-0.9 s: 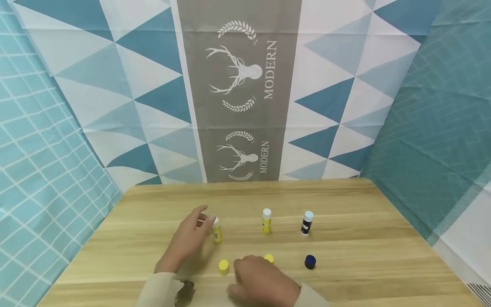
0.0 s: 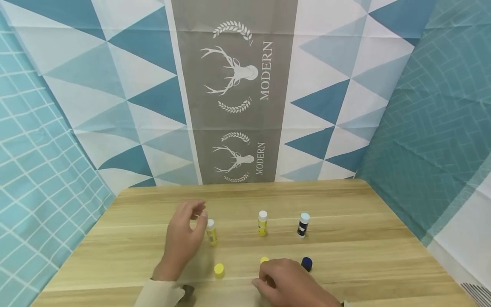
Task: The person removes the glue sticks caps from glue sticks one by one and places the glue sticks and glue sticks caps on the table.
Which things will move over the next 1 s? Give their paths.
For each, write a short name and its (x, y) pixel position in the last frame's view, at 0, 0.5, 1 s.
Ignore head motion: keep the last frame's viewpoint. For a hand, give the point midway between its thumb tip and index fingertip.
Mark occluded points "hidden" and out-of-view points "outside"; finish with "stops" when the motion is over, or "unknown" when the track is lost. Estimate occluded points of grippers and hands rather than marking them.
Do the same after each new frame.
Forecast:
left hand: (199, 210) (242, 244) (245, 259)
right hand: (255, 289) (264, 279) (275, 273)

